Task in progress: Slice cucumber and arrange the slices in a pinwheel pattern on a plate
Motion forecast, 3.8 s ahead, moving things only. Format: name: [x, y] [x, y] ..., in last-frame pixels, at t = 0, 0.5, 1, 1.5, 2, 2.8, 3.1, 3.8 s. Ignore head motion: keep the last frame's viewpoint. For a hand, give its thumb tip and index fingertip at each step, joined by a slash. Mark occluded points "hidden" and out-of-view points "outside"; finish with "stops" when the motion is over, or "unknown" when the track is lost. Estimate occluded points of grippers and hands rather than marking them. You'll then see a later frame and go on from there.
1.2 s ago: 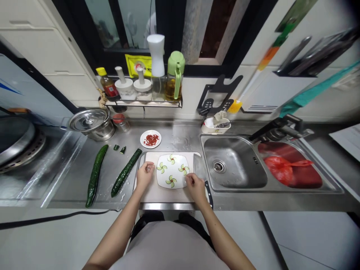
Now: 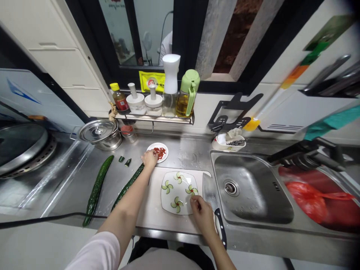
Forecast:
left hand: [157, 154]/[156, 154] [154, 152]/[155, 153] [166, 160]/[164, 159] [170, 181]/[170, 179] [168, 184]/[168, 181] [162, 185]/[162, 184] stops
right hand: [192, 199]/[191, 202] [192, 199]/[191, 202] [187, 192]/[186, 194] [174, 181]/[173, 182] [171, 183]/[171, 185] [169, 186]/[168, 188] stops

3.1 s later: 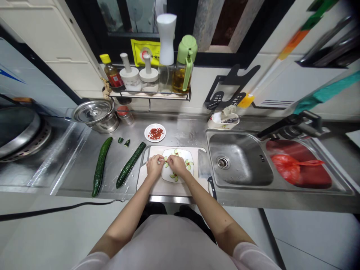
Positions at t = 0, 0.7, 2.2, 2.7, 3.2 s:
left hand: [163, 160]/[163, 159] [164, 161]/[164, 159] [154, 161]/[153, 159] [161, 172]/[158, 168] [164, 174]/[163, 170]
right hand: [169, 160]/[168, 162] [169, 159]/[169, 162] [196, 158]/[195, 159] [194, 177]/[194, 174] [192, 177]/[192, 173]

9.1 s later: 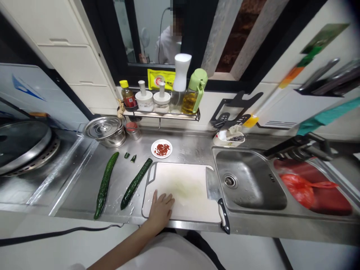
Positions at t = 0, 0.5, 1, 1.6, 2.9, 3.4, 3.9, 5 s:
empty white square plate: hidden hidden hidden [212, 164] [191, 153] stops
left hand: [171, 209]/[175, 199] [169, 209]/[175, 201] [177, 205]/[180, 199] [204, 176]/[200, 173] [179, 162]/[179, 161] [179, 162]/[178, 159] [179, 162]/[177, 158] [149, 172]/[146, 167]

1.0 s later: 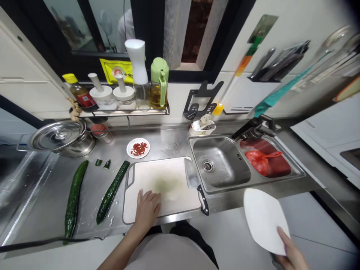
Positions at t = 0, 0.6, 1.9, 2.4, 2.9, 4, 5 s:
empty white square plate: hidden [188, 155] [169, 148] stops
cucumber with a cut end: [112, 191] [112, 191] [112, 191] [112, 191] [112, 191] [113, 190] [126, 187]
left hand: [159, 202]/[162, 195] [181, 168]/[178, 165] [158, 159]/[158, 157] [158, 158]/[157, 155] [159, 158]/[156, 155] [126, 176]/[123, 171] [135, 185]/[134, 176]

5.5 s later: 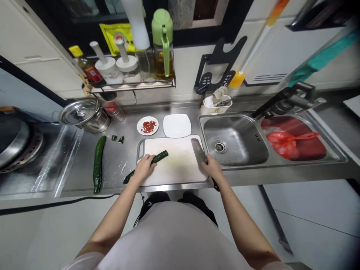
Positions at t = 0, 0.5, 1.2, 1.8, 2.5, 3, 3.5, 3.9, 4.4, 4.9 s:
black-handled cleaver: [202, 157] [191, 158] [175, 156] [168, 156] stops
left hand: [155, 163]/[156, 156] [157, 163]/[159, 152] [156, 159]/[163, 151] stops
right hand: [204, 162]/[203, 159] [194, 162]/[193, 162] [180, 162]/[179, 159] [173, 165]/[172, 161] [173, 165]/[170, 163] [172, 164]/[171, 162] stops

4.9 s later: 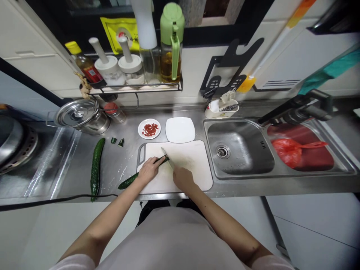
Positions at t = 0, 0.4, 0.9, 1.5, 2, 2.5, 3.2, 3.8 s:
black-handled cleaver: [170, 162] [171, 162] [170, 162] [169, 161] [170, 163] [171, 163] [170, 163] [182, 164]
left hand: [157, 165]/[165, 157] [156, 165]/[165, 156] [157, 165]/[165, 156] [157, 165]/[165, 157] [156, 164]/[165, 156] [157, 164]/[165, 157] [156, 165]/[165, 157] [156, 155]/[157, 150]
right hand: [176, 171]/[175, 169] [176, 171]/[175, 169] [175, 171]/[174, 169] [175, 171]/[174, 169] [176, 172]/[174, 170] [176, 173]/[174, 171] [175, 172]/[174, 170] [191, 170]/[187, 164]

